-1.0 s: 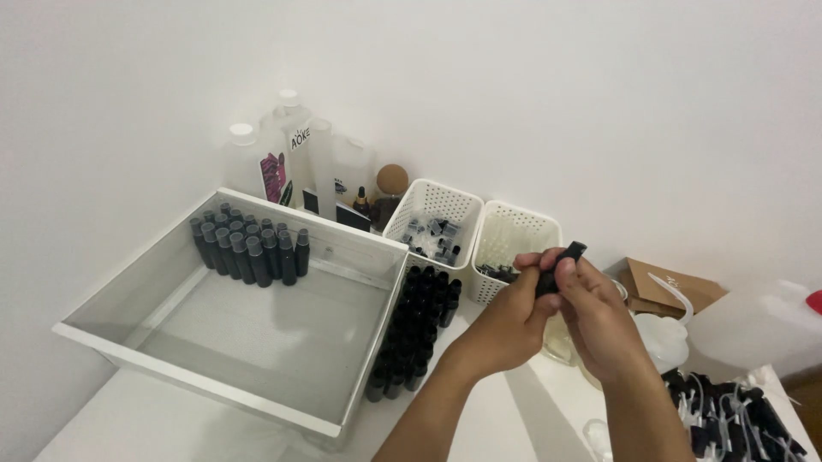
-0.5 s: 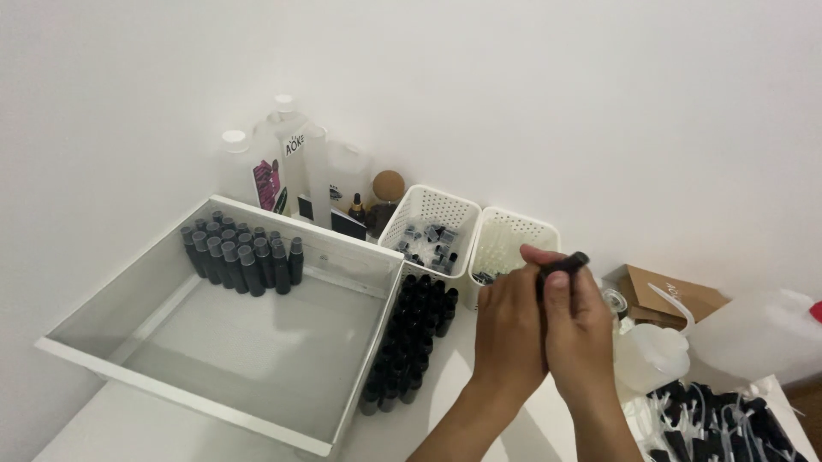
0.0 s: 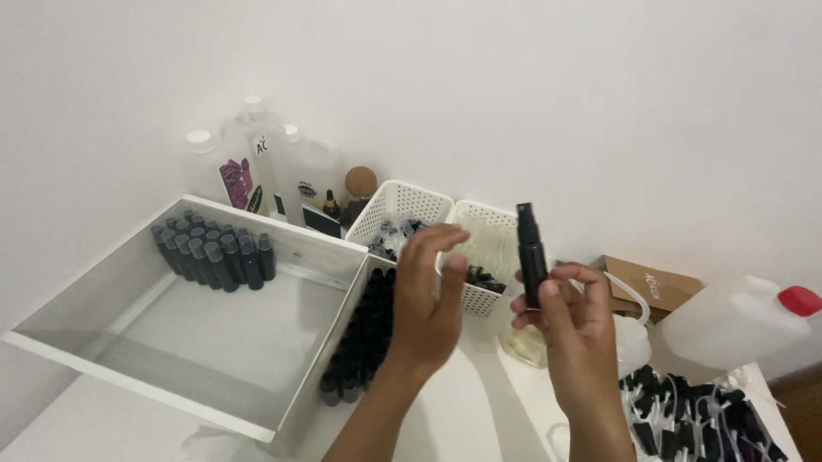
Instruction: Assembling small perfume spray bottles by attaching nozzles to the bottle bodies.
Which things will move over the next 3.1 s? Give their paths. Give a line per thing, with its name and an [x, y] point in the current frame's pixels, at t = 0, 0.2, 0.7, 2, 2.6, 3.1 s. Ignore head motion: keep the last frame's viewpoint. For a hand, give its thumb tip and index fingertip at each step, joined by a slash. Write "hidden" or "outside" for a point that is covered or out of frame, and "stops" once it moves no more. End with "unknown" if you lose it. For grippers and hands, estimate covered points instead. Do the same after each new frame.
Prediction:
black spray bottle with nozzle: [532, 261] [538, 254] [539, 246] [496, 255] [513, 246] [459, 241]
small clear cap: hidden hidden hidden [481, 209] [511, 203] [449, 210]
left hand: [455, 258]/[466, 238] [429, 197]/[437, 200] [387, 221]/[387, 221] [484, 204]/[490, 185] [511, 180]/[539, 242] [447, 193]/[468, 213]
right hand: [549, 285]/[556, 279] [562, 280]/[544, 270] [543, 283]/[535, 250] [504, 291]/[504, 267] [520, 282]/[533, 266] [548, 270]/[547, 260]

